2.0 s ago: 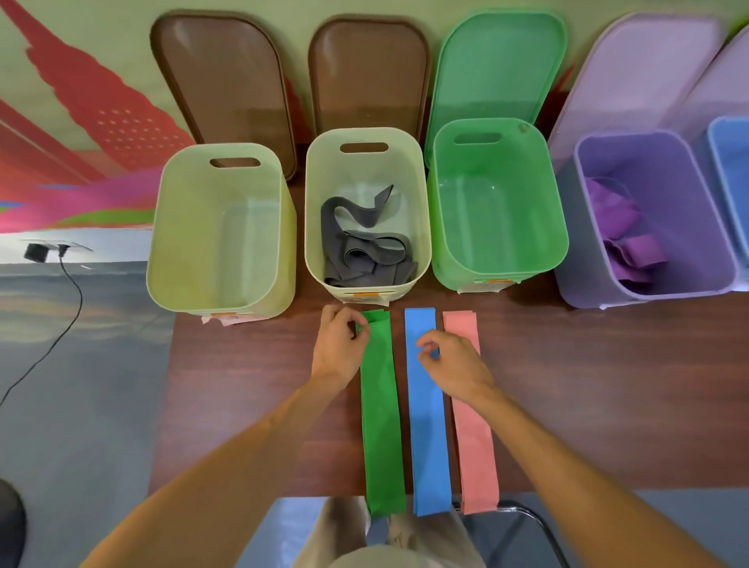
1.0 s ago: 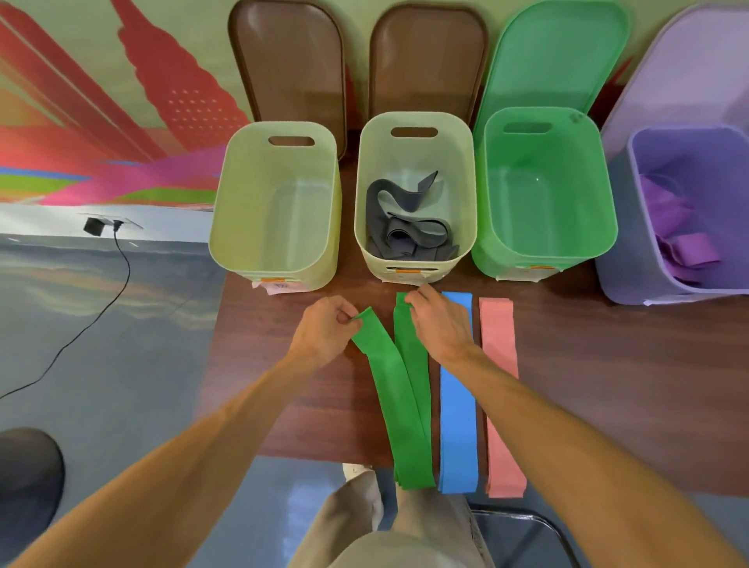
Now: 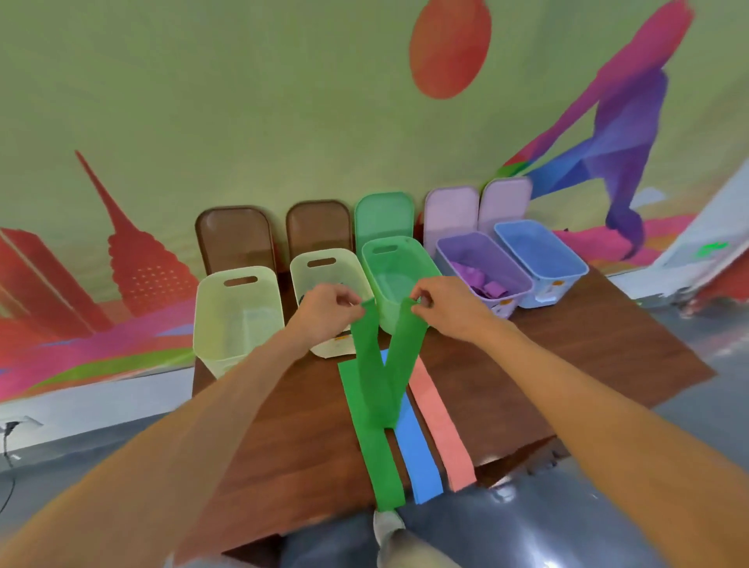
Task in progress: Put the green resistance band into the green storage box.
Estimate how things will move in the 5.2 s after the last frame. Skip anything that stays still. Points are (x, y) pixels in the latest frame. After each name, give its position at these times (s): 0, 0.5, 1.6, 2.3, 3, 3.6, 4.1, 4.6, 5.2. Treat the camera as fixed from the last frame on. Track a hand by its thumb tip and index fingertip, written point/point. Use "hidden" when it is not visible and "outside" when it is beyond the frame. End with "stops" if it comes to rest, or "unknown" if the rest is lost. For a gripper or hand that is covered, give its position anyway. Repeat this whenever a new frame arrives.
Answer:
green resistance band: (370, 363) (388, 280) (393, 283) (394, 300) stops
green resistance band: (404, 357) (438, 252) (421, 282) (411, 295) stops
green resistance band: (373, 443) (373, 443) (373, 443) (373, 443) (373, 443) (373, 443) (368, 432) (367, 431) (364, 420)
left hand: (362, 309)/(361, 311) (394, 220)/(394, 219) (398, 243)/(391, 246) (355, 299)/(359, 297) (339, 375)/(340, 369) (347, 368)/(341, 359) (340, 370)/(340, 366) (314, 383)/(318, 381) (322, 374)/(322, 376)
right hand: (414, 305)/(412, 296) (451, 182)/(455, 188) (424, 235)/(423, 238) (421, 296)/(419, 303) (393, 349)/(389, 354) (397, 363)/(392, 366) (377, 361)/(368, 358) (347, 375)/(348, 360) (369, 347)/(367, 349)

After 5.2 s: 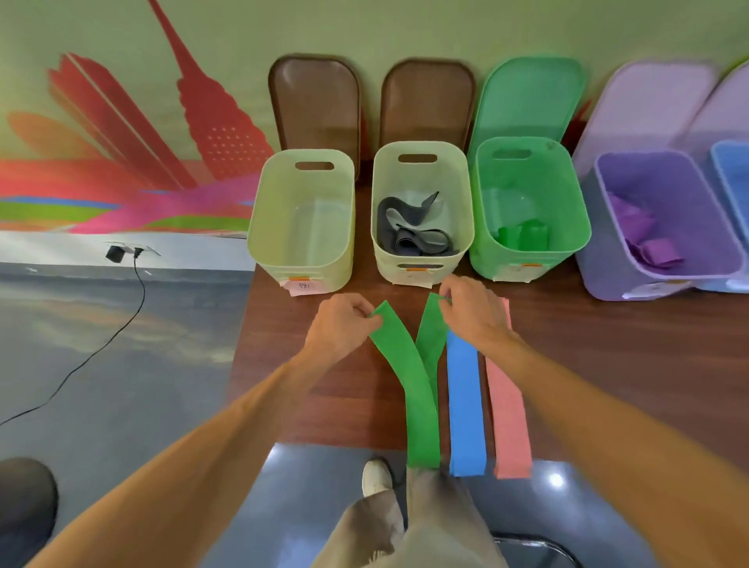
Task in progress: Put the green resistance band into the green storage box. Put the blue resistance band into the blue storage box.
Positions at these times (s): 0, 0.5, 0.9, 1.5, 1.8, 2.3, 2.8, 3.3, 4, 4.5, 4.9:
green resistance band: (415, 381) (456, 317) (566, 233) (612, 155) (556, 210) hidden hidden hidden hidden hidden hidden
green resistance band: (429, 345) (517, 332) (689, 213) (651, 159) (597, 212) hidden hidden hidden hidden hidden hidden
blue resistance band: (466, 396) (466, 396) (466, 396) (466, 396) (466, 396) (466, 396) (466, 396) (466, 396) (458, 386) stops
left hand: (378, 318)/(377, 321) (472, 249)/(458, 258) (582, 118)/(577, 118) (599, 100)/(583, 103) (552, 165)/(533, 166) (516, 240)/(515, 239) (453, 302)/(459, 300) (459, 312)/(458, 303) (453, 307)/(454, 303) (434, 302)/(438, 294) (423, 305)/(425, 302)
right hand: (447, 295)/(444, 296) (559, 269)/(570, 263) (715, 112)/(726, 111) (661, 96)/(657, 96) (603, 182)/(594, 177) (558, 246)/(544, 241) (524, 305)/(516, 304) (524, 305)/(514, 305) (509, 321)/(497, 319) (483, 308)/(472, 295) (477, 313)/(466, 286)

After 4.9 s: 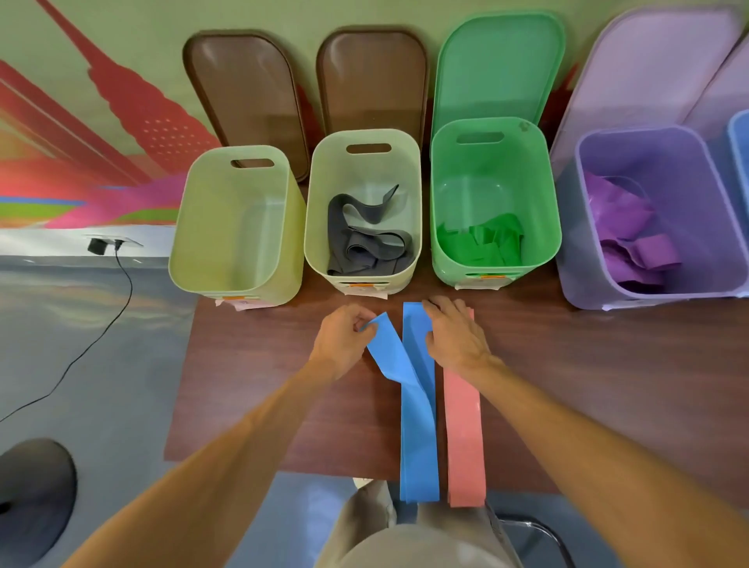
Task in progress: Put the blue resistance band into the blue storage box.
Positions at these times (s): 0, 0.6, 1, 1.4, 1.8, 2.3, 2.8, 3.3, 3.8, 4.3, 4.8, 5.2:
blue resistance band: (414, 404) (416, 407) (401, 413) (367, 430) (518, 420) outside outside outside hidden hidden hidden hidden
blue resistance band: (420, 345) (416, 349) (406, 390) outside hidden hidden hidden outside hidden hidden hidden hidden
left hand: (370, 323)/(374, 319) (384, 326)/(382, 321) (378, 321)/(375, 323) (381, 332)/(373, 333) (576, 322)/(559, 314) outside outside outside (733, 233)/(703, 232) (455, 293)/(450, 293) (399, 337)/(405, 332) (419, 326)/(420, 294)
right hand: (435, 328)/(426, 295) (421, 320)/(426, 310) (428, 312)/(425, 308) (435, 340)/(438, 339) (597, 365)/(613, 379) outside outside outside outside (530, 317)/(525, 300) (478, 338)/(471, 328) (493, 336)/(484, 330)

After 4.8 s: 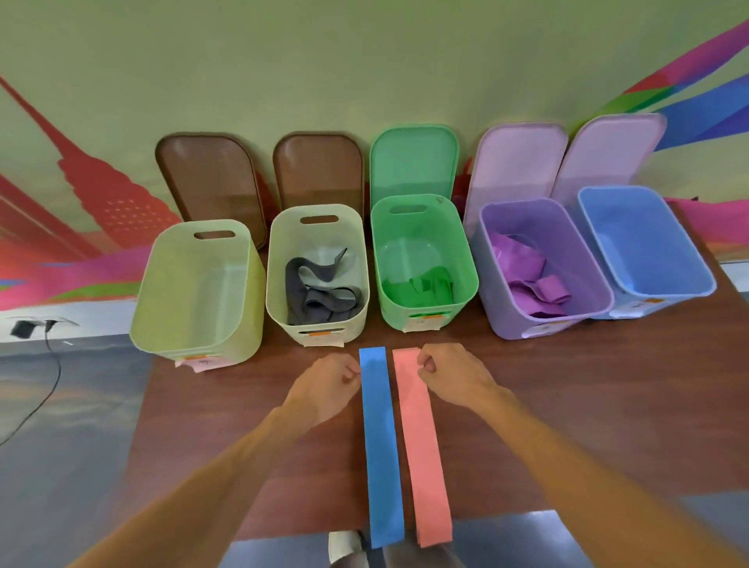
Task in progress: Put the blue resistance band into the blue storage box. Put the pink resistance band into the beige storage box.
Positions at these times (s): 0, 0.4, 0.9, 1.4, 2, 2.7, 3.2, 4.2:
blue resistance band: (382, 445) (382, 445) (381, 448) (379, 448) (530, 363) outside (723, 221) hidden
left hand: (356, 375)/(362, 371) (374, 368)/(373, 339) (375, 361)/(379, 359) (373, 360)/(377, 362) (475, 302)/(470, 296) (704, 163)/(703, 159) (676, 200)/(678, 193) (478, 328)/(494, 320)
right hand: (424, 368)/(418, 361) (439, 368)/(431, 364) (429, 382)/(422, 375) (386, 403)/(388, 404) (534, 346)/(533, 338) outside (731, 186)/(722, 191) (556, 331)/(546, 317)

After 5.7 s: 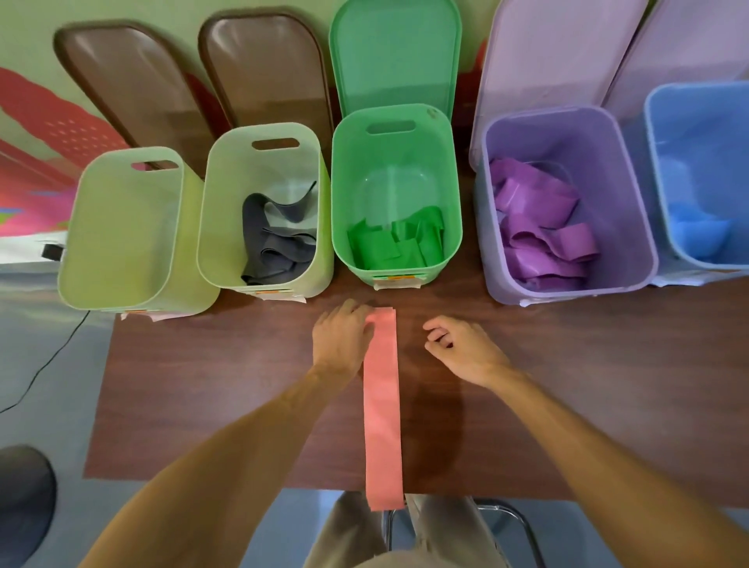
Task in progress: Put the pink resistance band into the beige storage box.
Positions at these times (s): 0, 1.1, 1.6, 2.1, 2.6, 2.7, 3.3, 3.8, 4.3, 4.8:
pink resistance band: (383, 409) (380, 412) (365, 419) (263, 400) outside outside (101, 247) (147, 280) stops
pink resistance band: hidden (385, 332) (389, 362) (348, 400) (140, 239) (79, 204) (170, 223) (167, 260) stops
left hand: (369, 321)/(372, 305) (344, 334)/(348, 326) (320, 343)/(324, 343) (195, 352)/(194, 354) outside outside (5, 188)/(2, 200) (53, 250)/(63, 249) (117, 339)/(130, 340) (278, 357)/(286, 356)
right hand: (427, 341)/(422, 328) (390, 321)/(387, 312) (391, 331)/(382, 314) (275, 371)/(296, 364) outside outside (44, 146)/(74, 169) (131, 237)/(134, 244) (237, 359)/(244, 367) (391, 355)/(383, 356)

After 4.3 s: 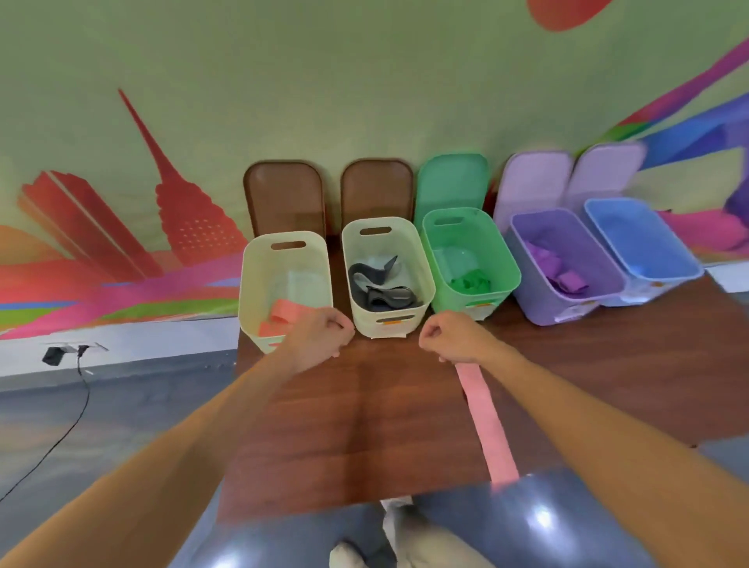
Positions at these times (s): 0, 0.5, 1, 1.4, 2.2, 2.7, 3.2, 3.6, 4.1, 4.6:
pink resistance band: (486, 419) (486, 419) (486, 419) (479, 409) (445, 409) (329, 325) (279, 246) (283, 264) (320, 323) (320, 323)
left hand: (349, 332)/(351, 335) (426, 355)/(429, 356) (456, 340)/(446, 331) (465, 339)/(464, 338) (422, 345)/(418, 346) (269, 319)/(262, 325) (210, 216)/(205, 222) (246, 246)/(242, 248) (255, 268)/(260, 271) (236, 208)/(242, 211)
right hand: (425, 341)/(425, 350) (503, 344)/(495, 348) (511, 341)/(506, 342) (508, 351)/(504, 351) (443, 381)/(443, 381) (334, 323)/(333, 324) (270, 206)/(265, 207) (285, 241)/(280, 246) (293, 257)/(290, 260) (299, 199)/(297, 201)

